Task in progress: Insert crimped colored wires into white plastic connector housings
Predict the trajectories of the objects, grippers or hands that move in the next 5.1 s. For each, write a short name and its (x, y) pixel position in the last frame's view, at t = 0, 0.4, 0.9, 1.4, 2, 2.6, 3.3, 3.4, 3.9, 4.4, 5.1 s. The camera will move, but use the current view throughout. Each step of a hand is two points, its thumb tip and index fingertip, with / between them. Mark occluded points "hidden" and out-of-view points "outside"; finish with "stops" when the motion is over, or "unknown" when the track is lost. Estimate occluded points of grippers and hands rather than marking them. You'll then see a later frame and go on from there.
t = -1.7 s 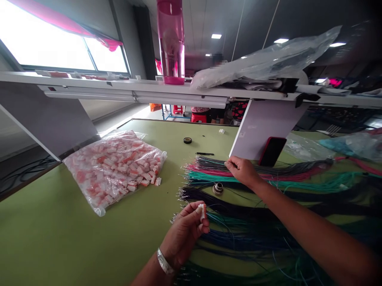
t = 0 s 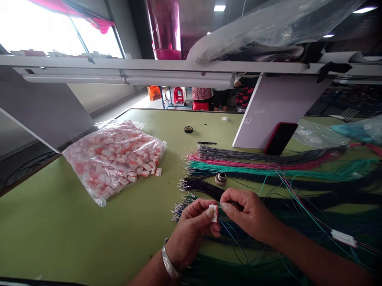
white and orange connector housing: (214, 213) (215, 217) (205, 203) (205, 204) (205, 205) (209, 208) (212, 210) (212, 210) (215, 213) (213, 213) (212, 212)
teal crimped wire: (222, 207) (221, 209) (221, 191) (231, 192) (232, 193) (220, 200) hidden hidden hidden hidden hidden
red crimped wire: hidden hidden hidden (222, 161) (226, 154) (221, 193) (220, 203) (220, 203) (219, 205) stops
left hand: (216, 210)/(217, 208) (217, 211)/(217, 211) (207, 201)/(208, 197) (206, 199)/(208, 196) (205, 200)/(208, 197) (209, 205)/(211, 200) (213, 206)/(215, 203) (213, 206)/(215, 203) (217, 208)/(216, 208) stops
right hand: (223, 208)/(225, 215) (222, 211)/(229, 218) (223, 178)/(222, 181) (220, 161)/(221, 158) (227, 155)/(228, 160) (226, 193)/(225, 198) (223, 204)/(227, 211) (222, 203)/(228, 210) (220, 204)/(227, 212) (222, 208)/(228, 215) (221, 210)/(226, 215)

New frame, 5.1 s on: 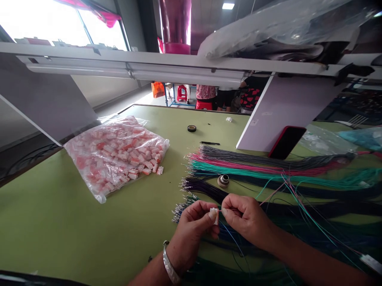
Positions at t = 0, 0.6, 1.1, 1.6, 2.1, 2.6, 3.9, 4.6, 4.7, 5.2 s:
white and orange connector housing: (215, 216) (217, 220) (208, 206) (208, 206) (207, 206) (208, 207) (214, 211) stops
teal crimped wire: hidden hidden (231, 199) (237, 200) (238, 201) (235, 206) hidden hidden hidden hidden
red crimped wire: (222, 210) (222, 214) (222, 193) (228, 194) (227, 194) (225, 195) hidden hidden hidden hidden
grey crimped wire: hidden hidden hidden (234, 157) (244, 146) (230, 183) (222, 209) (221, 207) stops
left hand: (219, 211)/(218, 212) (221, 215)/(219, 216) (210, 202)/(212, 200) (209, 201)/(211, 199) (209, 202)/(211, 200) (209, 202)/(211, 200) (217, 208)/(217, 205) stops
right hand: (224, 214)/(229, 219) (225, 216)/(231, 223) (225, 178)/(225, 180) (232, 158)/(233, 157) (241, 147)/(243, 154) (234, 184)/(231, 188) (225, 211)/(229, 219) (224, 209)/(229, 219) (223, 208)/(229, 218) (222, 207)/(224, 217)

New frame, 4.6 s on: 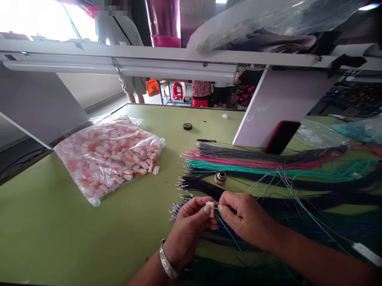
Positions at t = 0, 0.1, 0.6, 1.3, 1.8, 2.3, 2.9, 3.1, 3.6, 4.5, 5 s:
white and orange connector housing: (211, 209) (211, 209) (211, 209) (222, 214) (219, 223) (223, 229) hidden hidden hidden hidden hidden
white connector with attached wires: (367, 254) (367, 254) (367, 254) (367, 254) (367, 254) (367, 254) (367, 254) (367, 254) (367, 254) outside (381, 154)
red crimped wire: hidden hidden hidden (261, 183) (257, 189) (258, 191) hidden hidden hidden hidden hidden
grey crimped wire: (218, 205) (218, 204) (218, 203) (219, 205) (219, 209) (225, 211) hidden hidden hidden hidden hidden
left hand: (213, 206)/(214, 203) (213, 206)/(213, 203) (213, 206)/(213, 205) (216, 208)/(217, 206) (216, 211)/(216, 210) (217, 212)/(216, 209) (232, 227)/(227, 207) (243, 234)/(234, 213) outside (341, 284)/outside outside
right hand: (221, 206)/(226, 216) (220, 205)/(226, 215) (219, 204)/(221, 215) (221, 207)/(224, 215) (222, 212)/(227, 221) (228, 213)/(232, 218) outside outside outside outside outside

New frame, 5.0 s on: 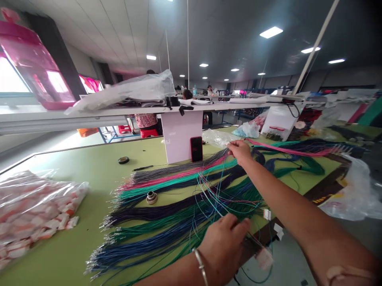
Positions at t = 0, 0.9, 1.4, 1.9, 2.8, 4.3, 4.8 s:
white and orange connector housing: (264, 259) (233, 258) stops
white connector with attached wires: (230, 148) (221, 168) (217, 172) stops
blue crimped wire: hidden hidden (148, 268) (135, 270) (112, 281) hidden (116, 276)
handful of white and orange connector housings: hidden hidden hidden hidden hidden (42, 223) (46, 235)
left hand: (235, 240)/(246, 222) (232, 284)/(232, 266) outside outside (150, 198)/(150, 192) (67, 220)/(64, 213) (55, 232)/(63, 220)
right hand: (229, 142)/(229, 142) (218, 160)/(219, 158) (155, 265)/(152, 271) (140, 269)/(140, 277) (111, 284)/outside unknown

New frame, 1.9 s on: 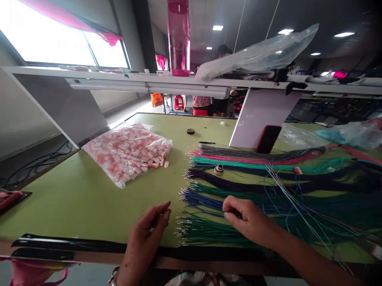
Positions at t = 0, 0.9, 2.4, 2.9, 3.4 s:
blue crimped wire: (224, 212) (218, 210) hidden (217, 208) (220, 207)
handful of white and orange connector housings: hidden hidden (157, 152) (159, 160) (172, 165)
left hand: (169, 216)/(169, 204) (223, 166)/(221, 161) (167, 158)/(164, 153) (162, 162)/(163, 157) (179, 174)/(179, 169)
right hand: (228, 214)/(229, 219) (220, 211)/(221, 219) unknown

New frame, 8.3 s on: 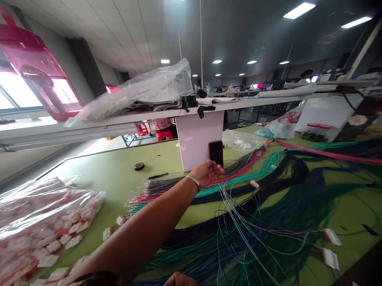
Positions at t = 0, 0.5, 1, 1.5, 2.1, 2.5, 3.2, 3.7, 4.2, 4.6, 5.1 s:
handful of white and orange connector housings: (58, 275) (57, 282) outside outside outside stops
grey crimped wire: (220, 169) (191, 169) (156, 187) hidden hidden hidden hidden hidden hidden hidden hidden
left hand: (218, 158)/(221, 162) (193, 166)/(193, 164) (154, 193)/(159, 188) outside outside outside outside outside outside outside outside

